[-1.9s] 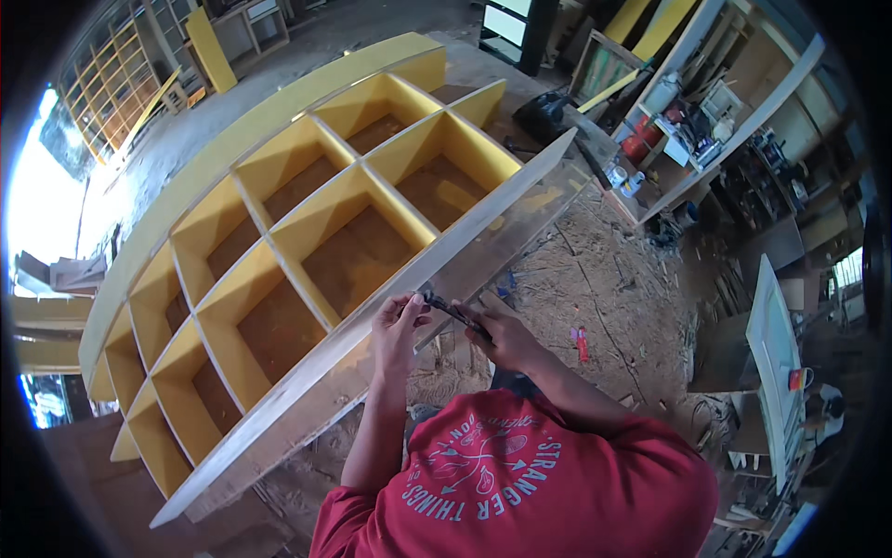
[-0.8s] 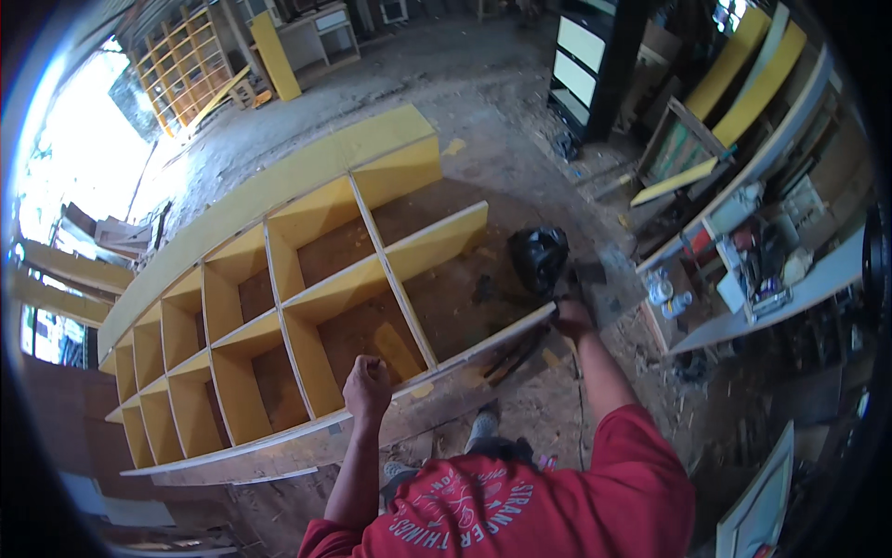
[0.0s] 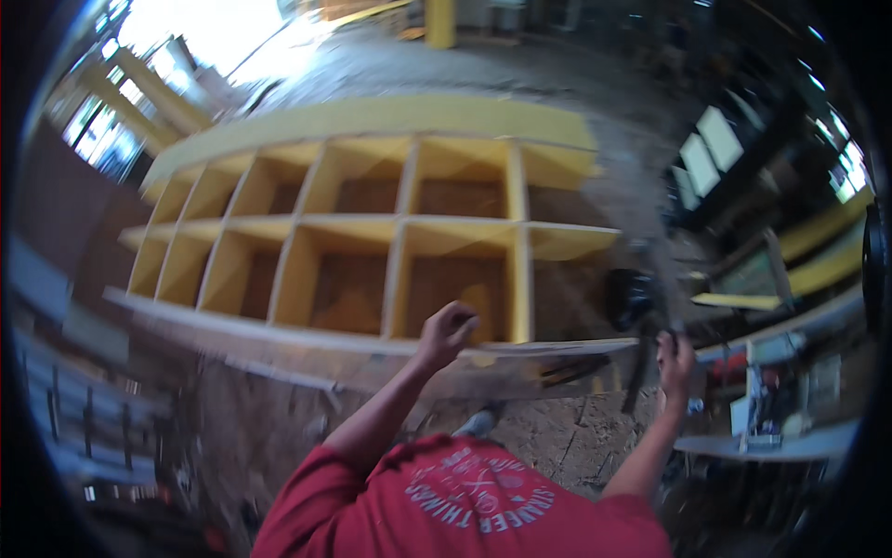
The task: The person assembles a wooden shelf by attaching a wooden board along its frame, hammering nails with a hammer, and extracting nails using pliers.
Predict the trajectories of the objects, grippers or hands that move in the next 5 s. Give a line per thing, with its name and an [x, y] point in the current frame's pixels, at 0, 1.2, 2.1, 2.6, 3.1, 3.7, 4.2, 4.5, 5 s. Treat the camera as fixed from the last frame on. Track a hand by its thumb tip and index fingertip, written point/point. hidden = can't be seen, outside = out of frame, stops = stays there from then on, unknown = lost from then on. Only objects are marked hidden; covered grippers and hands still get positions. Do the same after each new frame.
metal hammer with dark handle: [658, 296] [323, 376] [313, 380] [312, 387] [313, 384] [317, 366] [309, 370] [312, 379] [309, 405]
single thin nail: hidden [281, 348] [282, 348] [282, 348] [283, 347] [282, 345] [265, 339] stops
left hand: [477, 323]/[473, 321] [310, 343]/[312, 347] [310, 339]/[313, 343] [309, 340]/[313, 343] [309, 338]/[313, 340] [310, 339]/[313, 340] [250, 306]/[262, 317] [257, 308]/[262, 317] [262, 309]/[265, 315]
right hand: [663, 335]/[660, 344] [342, 392]/[357, 380] [334, 390]/[346, 379] [335, 390]/[346, 379] [336, 389]/[345, 378] [338, 379]/[348, 367] [329, 384]/[339, 374] [337, 402]/[344, 391] [333, 411]/[343, 403]

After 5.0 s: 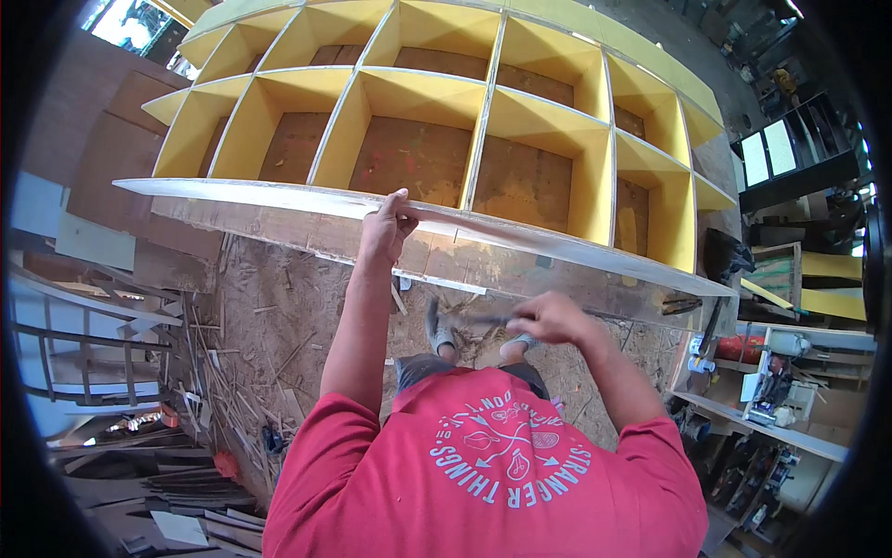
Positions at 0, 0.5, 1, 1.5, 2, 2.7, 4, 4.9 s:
metal hammer with dark handle: [470, 321] [485, 265] [482, 338] [483, 263] [485, 325] [488, 259] [493, 255] [487, 262]
right hand: [515, 328]/[516, 317] [523, 283]/[524, 269] [525, 315]/[520, 302] [524, 282]/[524, 271] [525, 315]/[520, 306] [522, 297]/[515, 285] [530, 274]/[529, 266] [525, 287]/[524, 276]

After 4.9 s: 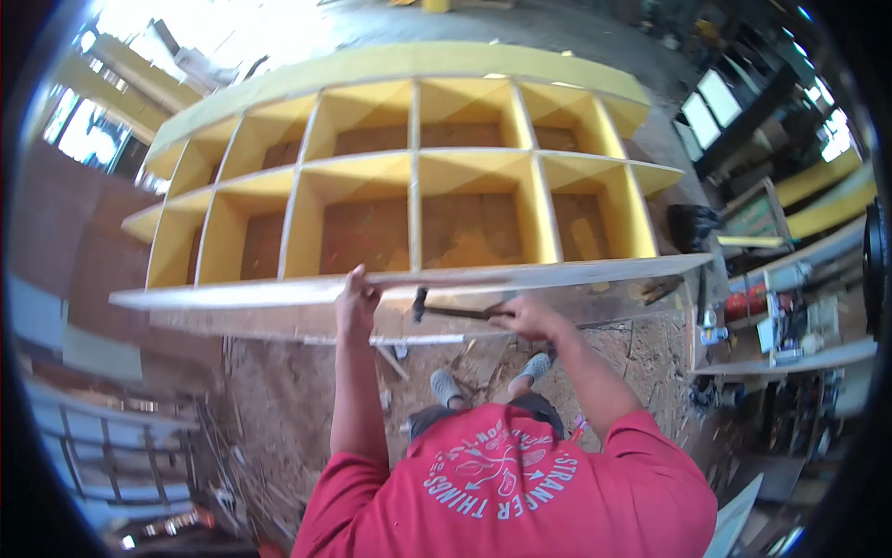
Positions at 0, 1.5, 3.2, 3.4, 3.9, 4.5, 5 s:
metal hammer with dark handle: [453, 311] [721, 302] [724, 220] [712, 205] [599, 288] [384, 341] [260, 330]
small bunch of nails: hidden hidden [682, 199] [683, 227] [605, 337] [425, 392] [299, 374]
left hand: [357, 267]/[361, 278] [664, 229]/[660, 227] [687, 191]/[689, 195] [683, 221]/[682, 231] [600, 327]/[610, 333] [408, 377]/[427, 394] [283, 361]/[296, 362]
right hand: [493, 324]/[492, 314] [711, 315]/[709, 327] [719, 246]/[718, 256] [708, 240]/[709, 245] [625, 321]/[621, 321] [429, 378]/[430, 375] [289, 356]/[292, 355]

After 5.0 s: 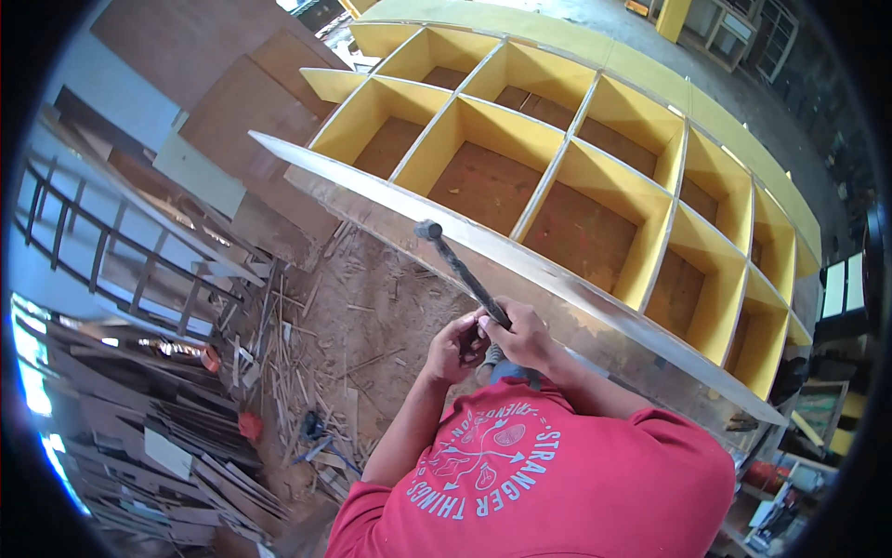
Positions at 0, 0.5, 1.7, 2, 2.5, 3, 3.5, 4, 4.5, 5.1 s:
metal hammer with dark handle: [464, 273] [478, 188] [465, 332] [460, 316] [486, 258] [485, 265] [454, 301] [457, 285] [465, 276] [466, 280]
small bunch of nails: [471, 335] [420, 267] [435, 247] [428, 241] stops
single thin nail: hidden hidden hidden hidden [479, 191] [530, 226] [508, 270] stops
left hand: [468, 317]/[481, 325] [431, 251]/[427, 265] [420, 285]/[448, 270] [394, 302]/[416, 303] [473, 194]/[486, 193] [530, 225]/[542, 228] [515, 271]/[517, 275] [520, 273]/[519, 272] [515, 267]/[520, 267] [514, 265]/[521, 271]
right hand: [485, 319]/[483, 317] [468, 232]/[470, 235] [412, 325]/[416, 325] [405, 307]/[409, 307] [437, 272]/[454, 285] [439, 271]/[453, 282] [423, 276]/[434, 271] [433, 256]/[428, 248] stops

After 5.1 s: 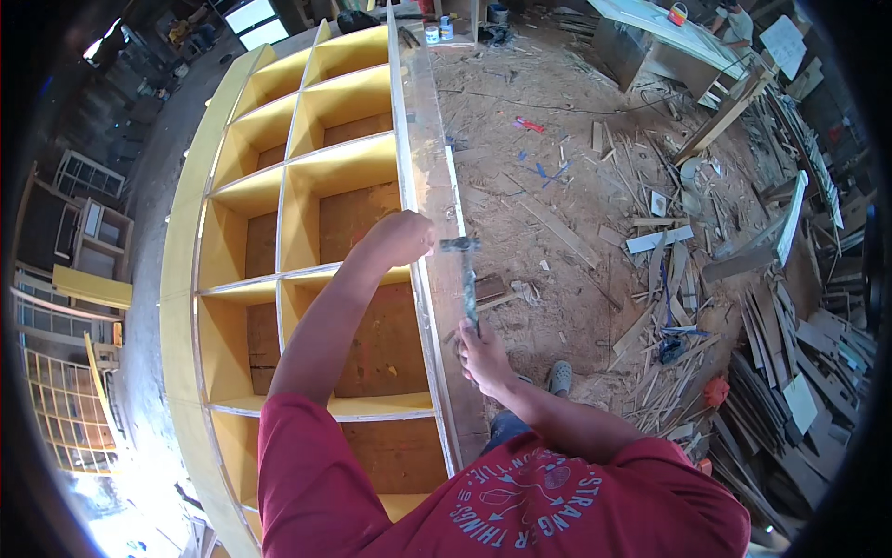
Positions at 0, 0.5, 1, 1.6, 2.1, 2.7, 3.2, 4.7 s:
metal hammer with dark handle: [467, 279] [478, 283] [466, 285] [542, 278] [491, 281] [462, 283] [515, 280] [464, 288]
left hand: [424, 252]/[425, 245] [390, 265]/[376, 258] stops
right hand: [463, 323]/[464, 339] [473, 323]/[468, 336] [474, 318]/[467, 334] [522, 301]/[509, 314] [469, 315]/[464, 334] [457, 323]/[458, 341] [498, 307]/[486, 325] [457, 321]/[456, 343]

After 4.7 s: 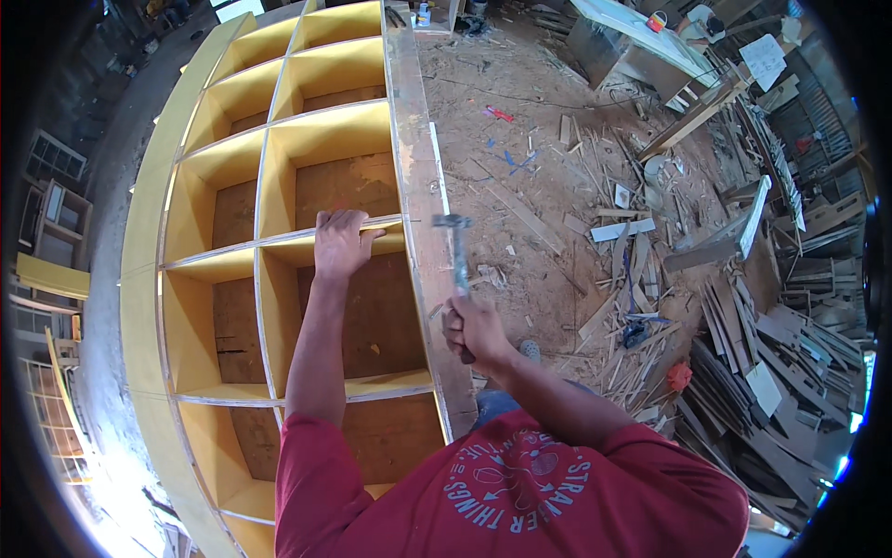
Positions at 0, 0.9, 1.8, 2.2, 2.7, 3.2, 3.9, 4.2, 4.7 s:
metal hammer with dark handle: [459, 257] [453, 258] [501, 245] [498, 256] [448, 251] [442, 251] [432, 229] [431, 226] [441, 208]
right hand: [452, 290]/[451, 314] [466, 283]/[458, 301] [472, 283]/[467, 303] [459, 291]/[456, 306] [451, 291]/[448, 310] [450, 294]/[458, 301] [468, 261]/[479, 250] [467, 254]/[478, 242] [488, 223]/[491, 215]

